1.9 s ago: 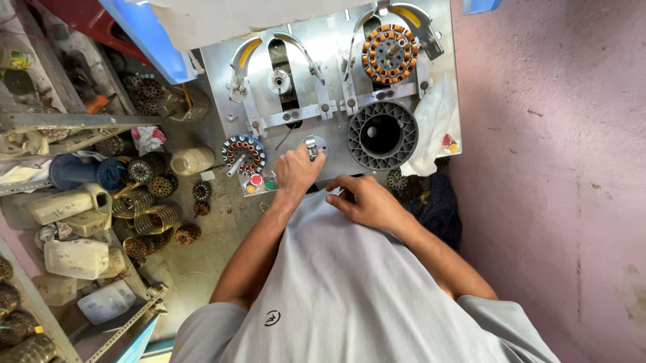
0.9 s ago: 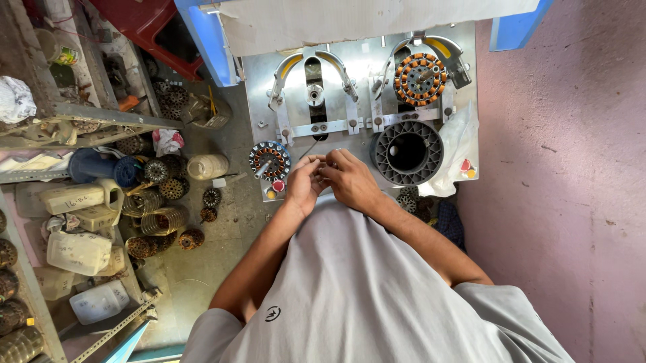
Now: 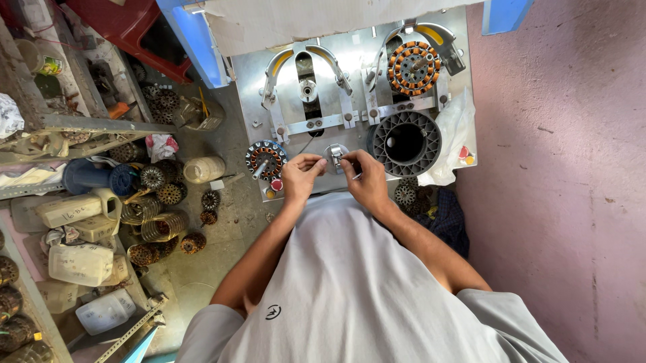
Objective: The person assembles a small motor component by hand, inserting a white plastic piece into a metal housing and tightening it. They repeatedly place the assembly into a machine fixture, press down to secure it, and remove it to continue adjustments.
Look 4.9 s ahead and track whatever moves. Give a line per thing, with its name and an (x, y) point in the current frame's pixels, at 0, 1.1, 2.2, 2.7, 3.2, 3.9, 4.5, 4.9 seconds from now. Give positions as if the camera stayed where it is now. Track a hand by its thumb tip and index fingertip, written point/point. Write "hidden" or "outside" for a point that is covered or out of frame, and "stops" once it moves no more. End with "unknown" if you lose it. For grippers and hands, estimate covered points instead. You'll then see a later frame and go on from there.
left hand: (324, 161)/(322, 159) (330, 155)/(323, 157) (328, 161)/(323, 155) (325, 161)/(325, 150) (317, 159)/(313, 149) (319, 158)/(313, 148) (317, 153)/(313, 140) (329, 165)/(323, 137)
right hand: (342, 162)/(346, 158) (348, 155)/(352, 154) (348, 155)/(356, 156) (343, 156)/(343, 153) (336, 148)/(337, 143) stops

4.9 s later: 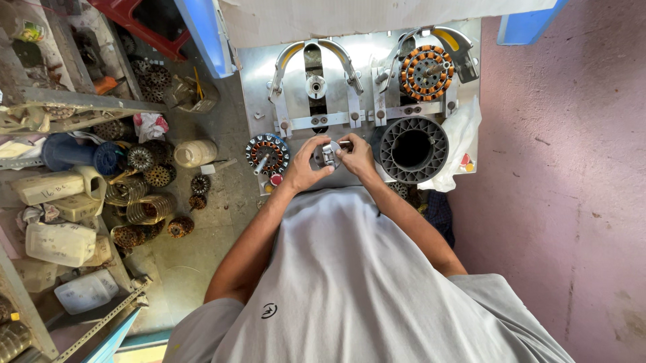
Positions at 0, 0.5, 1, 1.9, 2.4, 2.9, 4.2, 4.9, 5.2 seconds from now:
cylindrical metal housing: (329, 154) (328, 148) (327, 147) (326, 143) (325, 143) (325, 142) (329, 146) stops
silver L-shaped hex key: hidden (357, 138) (346, 150) (338, 139) (335, 139) (340, 141) (352, 140) (349, 136) (344, 143)
left hand: (330, 169)/(327, 140) (336, 163)/(326, 136) (336, 159)/(323, 134) (339, 156)/(323, 132) (337, 156)/(322, 130) (337, 157)/(322, 130) (339, 160)/(317, 141) stops
right hand: (338, 150)/(341, 142) (353, 143)/(350, 139) (343, 145)/(338, 138) (333, 145)/(334, 136) (332, 147)/(337, 135) (333, 148)/(340, 139) (345, 144)/(343, 143) (344, 143)/(342, 140) (336, 152)/(334, 148)

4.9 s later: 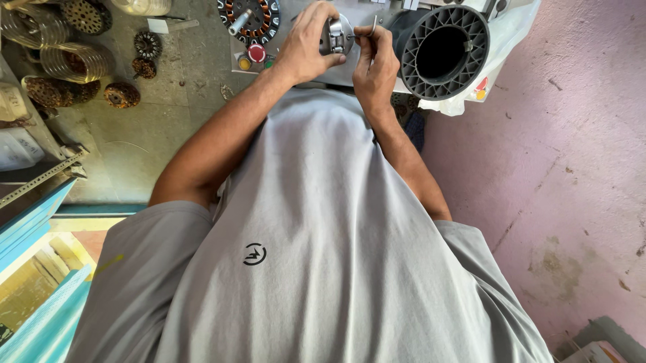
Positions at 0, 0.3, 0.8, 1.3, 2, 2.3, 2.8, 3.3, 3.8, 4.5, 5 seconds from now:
cylindrical metal housing: (338, 35) (334, 36) (331, 47) (332, 50) (332, 52) (330, 52) (337, 40) (334, 40) (328, 43) (331, 10) (329, 21)
silver L-shaped hex key: (373, 26) (365, 35) (353, 48) (349, 60) (354, 57) (355, 66) (349, 52) (343, 39) (349, 52) (341, 34) (334, 19)
left hand: (343, 60)/(334, 15) (342, 61)/(331, 22) (340, 72)/(325, 34) (341, 75)/(327, 35) (342, 75)/(326, 36) (337, 79)/(326, 36) (340, 66)/(333, 16) (332, 63)/(338, 17) (332, 70)/(327, 22) (342, 32)/(320, 16) (327, 44)/outside
right hand: (363, 36)/(364, 30) (351, 46)/(351, 38) (340, 58)/(344, 40) (333, 63)/(345, 56) (345, 61)/(350, 46) (339, 62)/(339, 56) (361, 49)/(358, 29) (352, 44)/(345, 36) (343, 46)/(349, 32) (351, 42)/(346, 29) (347, 27)/(340, 20)

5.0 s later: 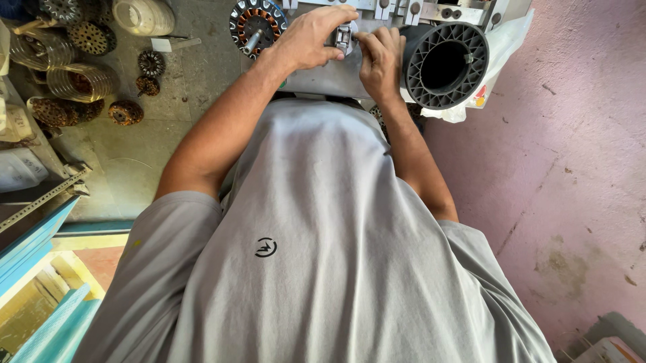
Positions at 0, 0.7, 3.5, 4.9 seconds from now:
cylindrical metal housing: (345, 37) (346, 43) outside hidden
left hand: (343, 59)/(356, 13) (345, 63)/(353, 16) outside outside
right hand: (363, 42)/(356, 36) (362, 47)/(363, 42) outside outside

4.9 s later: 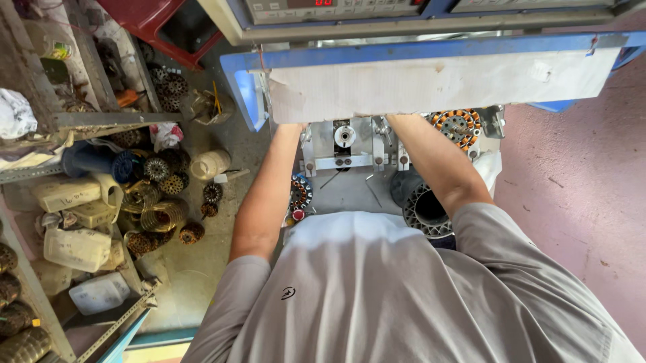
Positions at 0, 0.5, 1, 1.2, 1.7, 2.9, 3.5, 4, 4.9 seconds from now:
cylindrical metal housing: hidden hidden hidden hidden (358, 94) (358, 94) (358, 91) (355, 85) (350, 76)
small steel bolt: hidden hidden hidden hidden (290, 142) (374, 163) hidden hidden hidden
left hand: (316, 99)/(303, 91) (318, 113)/(311, 111) (290, 148)/(286, 140) (287, 146)/(290, 143) (295, 142)/(290, 139) (379, 156)/(373, 125) (339, 79)/(332, 66) (338, 65)/(331, 50) (351, 65)/(342, 47)

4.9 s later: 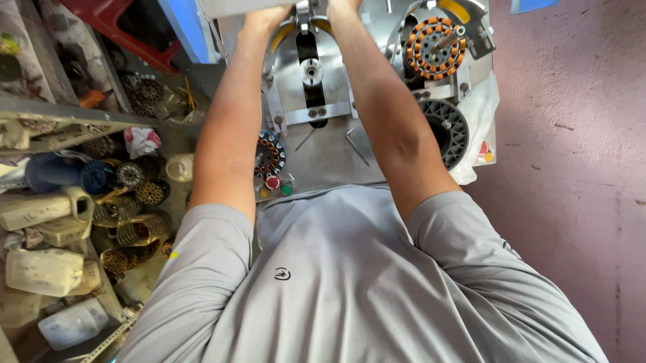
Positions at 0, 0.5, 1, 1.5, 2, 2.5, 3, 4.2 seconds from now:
cylindrical metal housing: (304, 14) (309, 20) (315, 25) (309, 30) hidden hidden hidden hidden

